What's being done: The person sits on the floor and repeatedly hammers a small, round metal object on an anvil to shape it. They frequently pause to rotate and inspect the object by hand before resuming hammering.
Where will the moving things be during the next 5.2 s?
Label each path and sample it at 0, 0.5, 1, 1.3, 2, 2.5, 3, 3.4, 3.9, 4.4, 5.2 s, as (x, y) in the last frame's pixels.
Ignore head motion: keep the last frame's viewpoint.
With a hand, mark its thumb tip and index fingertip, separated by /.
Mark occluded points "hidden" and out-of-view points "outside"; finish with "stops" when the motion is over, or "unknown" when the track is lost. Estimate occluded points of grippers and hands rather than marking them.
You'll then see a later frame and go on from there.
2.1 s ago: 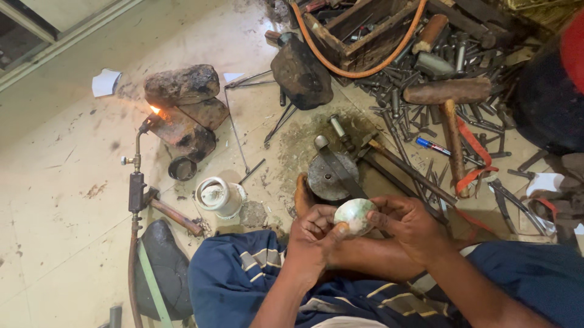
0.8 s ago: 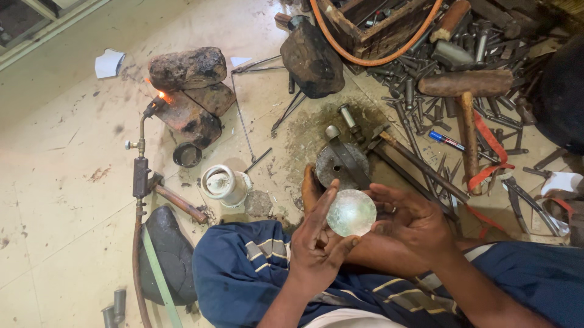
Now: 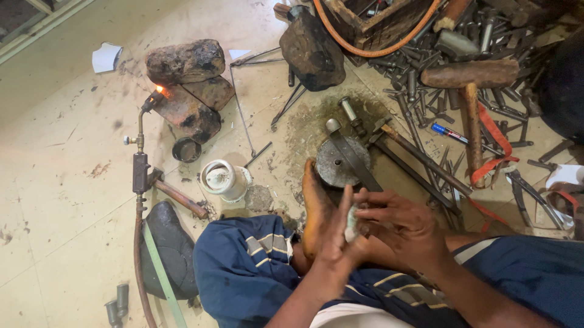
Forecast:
round domed silver disc: (351, 222) (338, 225) (329, 228) (326, 236) (313, 242) (320, 230) (349, 228) (350, 234) (362, 228) (350, 238) (371, 206)
left hand: (357, 238)/(346, 187) (314, 212)/(339, 199) (294, 209)/(330, 198) (307, 215)/(331, 212) (289, 211)/(318, 222) (291, 206)/(319, 201) (336, 225)/(338, 208) (342, 235)/(341, 214) (350, 240)/(332, 205) (315, 231)/(307, 213) (254, 193)/(202, 170)
right hand: (368, 229)/(362, 213) (392, 189)/(388, 179) (384, 189)/(381, 180) (384, 189)/(381, 181) (384, 191)/(380, 182) (340, 250)/(338, 226) (359, 213)/(356, 202) (360, 219)/(352, 208) (370, 253)/(355, 211) (357, 263)/(343, 207) (372, 228)/(366, 186)

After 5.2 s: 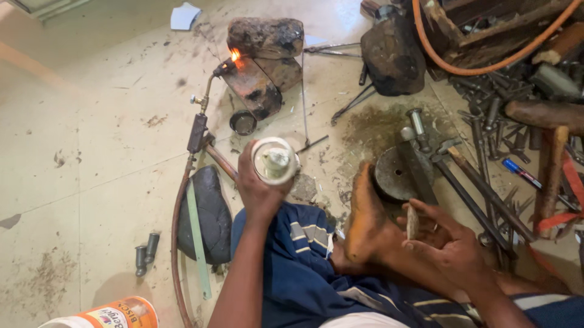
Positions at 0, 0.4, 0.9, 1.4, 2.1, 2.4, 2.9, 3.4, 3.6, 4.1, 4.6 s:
round domed silver disc: (412, 223) (387, 239) (373, 244) (369, 243) (362, 239) (358, 239) (345, 238) (344, 238) (349, 240) (359, 248) (368, 250)
white hollow metal cylinder: (275, 163) (361, 241) (356, 241) (357, 244) (354, 244) (351, 243) (344, 242) (342, 242) (344, 244) (350, 252) (357, 254)
left hand: (296, 179)/(254, 143) (362, 275)/(348, 192) (361, 279)/(356, 199) (363, 279)/(357, 201) (366, 278)/(361, 209) (370, 275)/(356, 211) (356, 271)/(344, 211) (358, 269)/(344, 214) (360, 272)/(347, 216) (369, 281)/(356, 224) (379, 281)/(366, 224)
right hand: (407, 245)/(411, 201) (386, 270)/(404, 206) (377, 276)/(401, 205) (374, 278)/(400, 204) (382, 264)/(394, 208) (384, 261)/(397, 205) (381, 258)/(387, 212) (382, 259)/(387, 218) (384, 258)/(390, 221) (416, 222)/(424, 197) (420, 218)/(425, 196)

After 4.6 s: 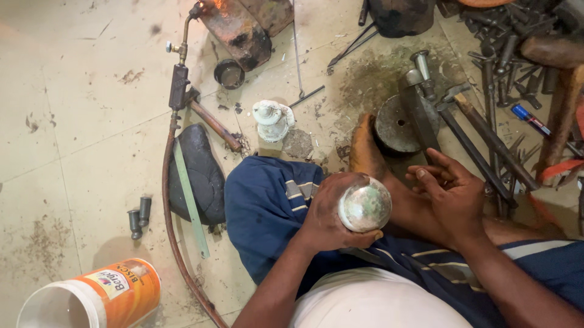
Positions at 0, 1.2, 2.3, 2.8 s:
round domed silver disc: (366, 205) (296, 178) (332, 196) (407, 192)
white hollow metal cylinder: (355, 210) (320, 189) (305, 201) (360, 203)
left hand: (376, 234)/(364, 180) (316, 216)/(294, 148) (350, 221)/(329, 167) (395, 234)/(377, 162)
right hand: (419, 172)/(425, 149) (421, 171)/(423, 152) (395, 201)/(387, 168) (406, 196)/(404, 166)

